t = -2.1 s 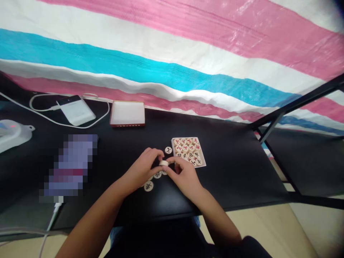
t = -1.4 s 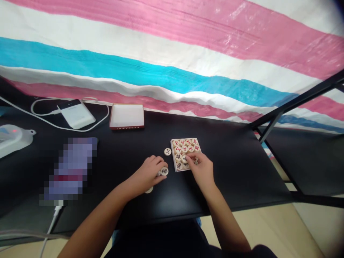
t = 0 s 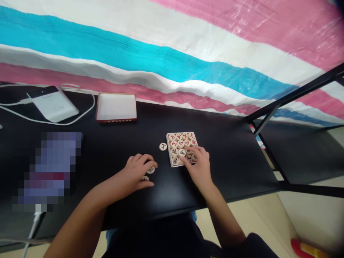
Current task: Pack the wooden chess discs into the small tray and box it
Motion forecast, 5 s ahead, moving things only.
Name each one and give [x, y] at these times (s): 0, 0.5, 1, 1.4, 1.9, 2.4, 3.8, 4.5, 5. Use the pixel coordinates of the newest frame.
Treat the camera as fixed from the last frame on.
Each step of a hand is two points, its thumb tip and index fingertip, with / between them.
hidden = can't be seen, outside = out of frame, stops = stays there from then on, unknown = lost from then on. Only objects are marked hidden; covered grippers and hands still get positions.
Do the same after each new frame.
wooden chess disc with black character: [151, 169] [151, 169] [159, 173] [198, 149] [195, 150] stops
wooden chess disc with black character: [145, 178] [145, 179] [153, 174] [150, 164] [150, 164] [159, 172] hidden [176, 161] [176, 161]
wooden chess disc with black character: hidden hidden hidden [142, 168] hidden hidden [167, 165] [183, 160] [183, 160]
wooden chess disc with black character: [140, 192] [140, 192] [140, 192] [140, 192] [140, 192] [140, 192] [140, 192] [146, 175] [186, 158]
left hand: [151, 180]/[156, 170] [145, 182]/[152, 177] [159, 179]/[161, 173] [156, 167]/[157, 157] [152, 168]/[156, 163] [164, 180]/[168, 168] [156, 179]/[165, 160] [147, 177]/[154, 169] [169, 167]/[179, 156]
right hand: [183, 156]/[185, 149] [190, 155]/[189, 150] [159, 173]/[157, 170] [199, 150]/[199, 148] [198, 148]/[196, 148] [161, 173]/[162, 171] [171, 168]/[169, 166] [188, 159]/[188, 161] [186, 160]/[183, 155]

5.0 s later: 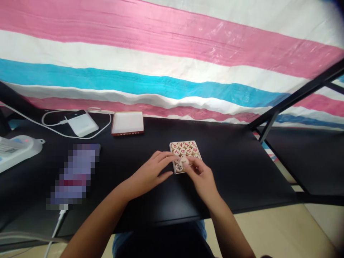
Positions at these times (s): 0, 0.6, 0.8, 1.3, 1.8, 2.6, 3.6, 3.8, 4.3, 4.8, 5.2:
printed Chinese chess box lid: [128, 123] [128, 123] [128, 123] [128, 123] [128, 123] [128, 123] [128, 123] [125, 124] [158, 142] [172, 142] [189, 151]
wooden chess disc with black character: [185, 162] [192, 164] [192, 164] [192, 165] [192, 165] hidden hidden hidden hidden hidden hidden
wooden chess disc with black character: [166, 155] [166, 155] [165, 155] [199, 164] [199, 163] hidden hidden hidden hidden hidden hidden
left hand: [170, 171]/[179, 160] [155, 161]/[159, 158] [151, 159]/[155, 156] [149, 157]/[151, 154] [155, 160]/[157, 156] [184, 164]/[184, 150] [149, 141]/[151, 127] [134, 134]/[135, 133] [144, 142]/[147, 137] [156, 154]/[154, 142] [177, 167]/[177, 149]
right hand: [185, 164]/[183, 160] [190, 159]/[189, 160] [166, 161]/[162, 155] [196, 162]/[197, 160] [202, 164]/[199, 157] [186, 156]/[187, 143] [189, 157]/[188, 145] [191, 157]/[188, 147] [183, 149]/[180, 142] [189, 145]/[182, 140] [202, 144]/[202, 137]

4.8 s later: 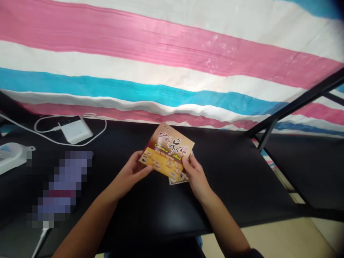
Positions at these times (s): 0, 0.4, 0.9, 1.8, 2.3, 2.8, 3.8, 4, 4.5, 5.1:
printed Chinese chess box lid: [167, 152] [185, 160] [181, 164] [180, 165] [174, 162] stops
left hand: [150, 165]/[149, 151] [173, 178]/[173, 158] [174, 179]/[173, 157] [166, 184]/[167, 162] [147, 164]/[146, 165] [150, 166]/[145, 171] stops
right hand: [184, 156]/[178, 149] [198, 154]/[200, 145] [187, 162]/[187, 152] [196, 168]/[194, 164] [204, 159]/[202, 166] [204, 163]/[202, 169] [203, 163]/[202, 170] [202, 162]/[203, 170] [207, 163]/[200, 169] [209, 166]/[200, 167]

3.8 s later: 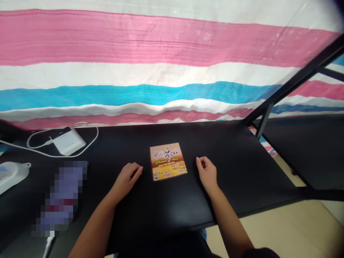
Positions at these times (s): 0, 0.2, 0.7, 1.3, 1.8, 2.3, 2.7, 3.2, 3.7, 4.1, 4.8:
left hand: [143, 169]/[141, 175] [143, 169]/[141, 175] [142, 169]/[141, 175] [143, 169]/[141, 176] [143, 170]/[141, 176] [143, 171]/[141, 175] [143, 171]/[141, 176] [143, 171]/[142, 175] [143, 171]/[141, 175] [144, 171]/[142, 175] [166, 179]/[168, 160]
right hand: [198, 159]/[198, 165] [197, 158]/[199, 166] [202, 158]/[196, 165] [204, 161]/[195, 163] [207, 162]/[196, 161] [205, 168]/[197, 164] [207, 163]/[196, 163] [205, 166]/[197, 165] [204, 163]/[196, 164] [206, 163]/[197, 163] [191, 164]/[188, 156]

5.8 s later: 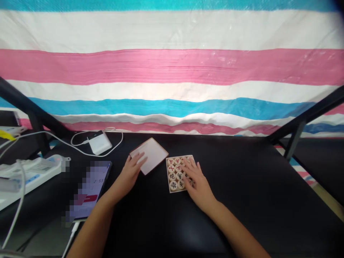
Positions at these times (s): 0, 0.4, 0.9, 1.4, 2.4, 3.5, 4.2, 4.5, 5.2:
small square tray of chess discs: [181, 173] [181, 173] [181, 173] [191, 173] stops
printed Chinese chess box lid: [149, 156] [145, 144] stops
wooden chess disc with red character: [170, 162] [170, 162] [170, 162] [170, 162] [180, 161] [153, 169] [146, 167] stops
wooden chess disc with red character: hidden hidden hidden hidden hidden hidden hidden [170, 160] [152, 165]
left hand: [140, 169]/[147, 160] [152, 154]/[157, 153] [166, 176]/[163, 157] [185, 181]/[179, 161] [152, 171]/[154, 169] [153, 173]/[153, 166] [146, 170]/[147, 164] stops
right hand: [186, 179]/[179, 166] [191, 178]/[184, 167] [192, 180]/[185, 167] [197, 178]/[191, 165] [182, 161]/[182, 161] [181, 162]/[181, 163] [183, 165]/[181, 164] [172, 162]/[171, 161] [154, 168]/[152, 164]

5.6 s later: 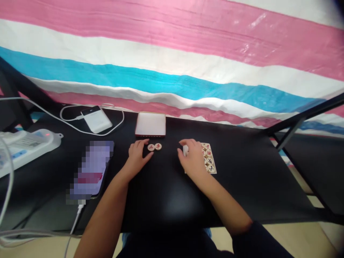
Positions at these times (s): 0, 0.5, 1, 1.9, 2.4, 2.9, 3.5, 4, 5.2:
wooden chess disc with red character: hidden hidden [164, 155] [151, 154] stops
wooden chess disc with red character: hidden hidden hidden [194, 148] [162, 155] [159, 154] stops
wooden chess disc with red character: hidden hidden hidden hidden hidden hidden hidden [194, 146] [165, 147]
left hand: [151, 151]/[149, 141] [152, 152]/[149, 143] [162, 164]/[166, 152] [152, 157]/[152, 147] [151, 156]/[151, 147] [151, 158]/[152, 146] [151, 152]/[150, 146] stops
right hand: [180, 149]/[179, 144] [189, 153]/[188, 153] [162, 157]/[165, 148] [194, 147]/[197, 145] [162, 157]/[159, 154] [159, 157]/[159, 149] [193, 148]/[193, 148] [194, 147]/[194, 145] [188, 154]/[188, 153]

